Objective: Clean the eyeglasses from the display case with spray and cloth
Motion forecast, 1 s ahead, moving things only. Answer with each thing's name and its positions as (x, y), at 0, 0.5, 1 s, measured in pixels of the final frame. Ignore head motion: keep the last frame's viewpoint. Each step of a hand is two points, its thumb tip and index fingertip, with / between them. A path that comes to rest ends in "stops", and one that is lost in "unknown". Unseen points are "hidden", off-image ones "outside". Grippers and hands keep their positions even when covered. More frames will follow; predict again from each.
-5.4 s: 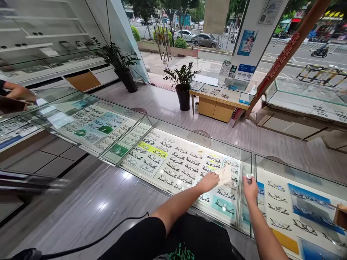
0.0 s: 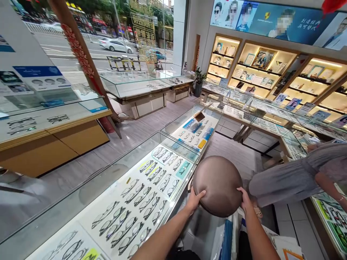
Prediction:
round brown stool: (217, 186) (211, 206) (195, 257)
left hand: (206, 190)/(199, 182) (195, 218)/(189, 203) outside/(167, 257)
right hand: (238, 188)/(236, 188) (233, 206)/(231, 204) (222, 248)/(221, 244)

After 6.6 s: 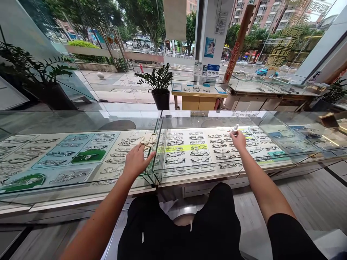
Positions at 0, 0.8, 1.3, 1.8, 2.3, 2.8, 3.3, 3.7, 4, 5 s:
white display case drawer: (198, 181) (198, 181) (192, 184) (198, 191) (199, 192) (200, 195) stops
black-framed eyeglasses: hidden (223, 155) (223, 155) (223, 155) (223, 155) (223, 155) (223, 156) (223, 157) (223, 158) (204, 181)
right hand: (230, 133)/(232, 134) (202, 180)/(205, 184) (215, 177)/(216, 180) (244, 194)/(246, 194) (235, 185)/(237, 195) (229, 167)/(226, 162) (230, 163)/(228, 163) (228, 162)/(228, 163) (228, 161)/(227, 164) (213, 185)/(212, 182)

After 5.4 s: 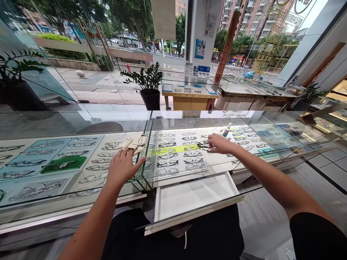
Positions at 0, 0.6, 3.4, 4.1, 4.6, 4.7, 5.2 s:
black-framed eyeglasses: (207, 147) (207, 151) (210, 153) stops
dark-framed eyeglasses: hidden hidden (217, 162) (208, 161) (205, 134) (205, 134) (207, 137)
right hand: (211, 150)/(213, 149) (212, 154)/(212, 154) (216, 166)/(218, 164) (212, 163)/(212, 162) (207, 136)/(208, 137) (207, 136)/(208, 137) (208, 140)/(209, 140)

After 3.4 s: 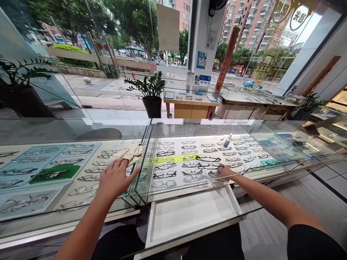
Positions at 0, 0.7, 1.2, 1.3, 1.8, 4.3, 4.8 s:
dark-framed eyeglasses: (218, 174) (208, 176) (206, 144) (206, 144) (207, 147) stops
thin dark-framed eyeglasses: hidden hidden hidden hidden hidden (210, 146) (201, 156)
right hand: (216, 178)/(218, 176) (212, 178)/(212, 177) (207, 146)/(208, 147) (207, 146)/(208, 147) (209, 150)/(209, 150) (206, 148)/(208, 148) unknown

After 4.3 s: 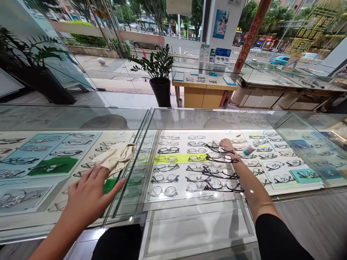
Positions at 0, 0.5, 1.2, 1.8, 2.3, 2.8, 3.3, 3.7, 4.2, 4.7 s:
thin dark-framed eyeglasses: (222, 145) (210, 159) (184, 188) outside (215, 135) (220, 136) (221, 138) stops
left hand: (122, 178)/(114, 175) (121, 178)/(117, 171) (124, 178)/(117, 168) (124, 180)/(119, 168) (123, 179)/(118, 167) (123, 178)/(119, 168) (123, 178)/(118, 167) (124, 179)/(119, 168) (184, 253)/(187, 253) (201, 189)/(201, 185)

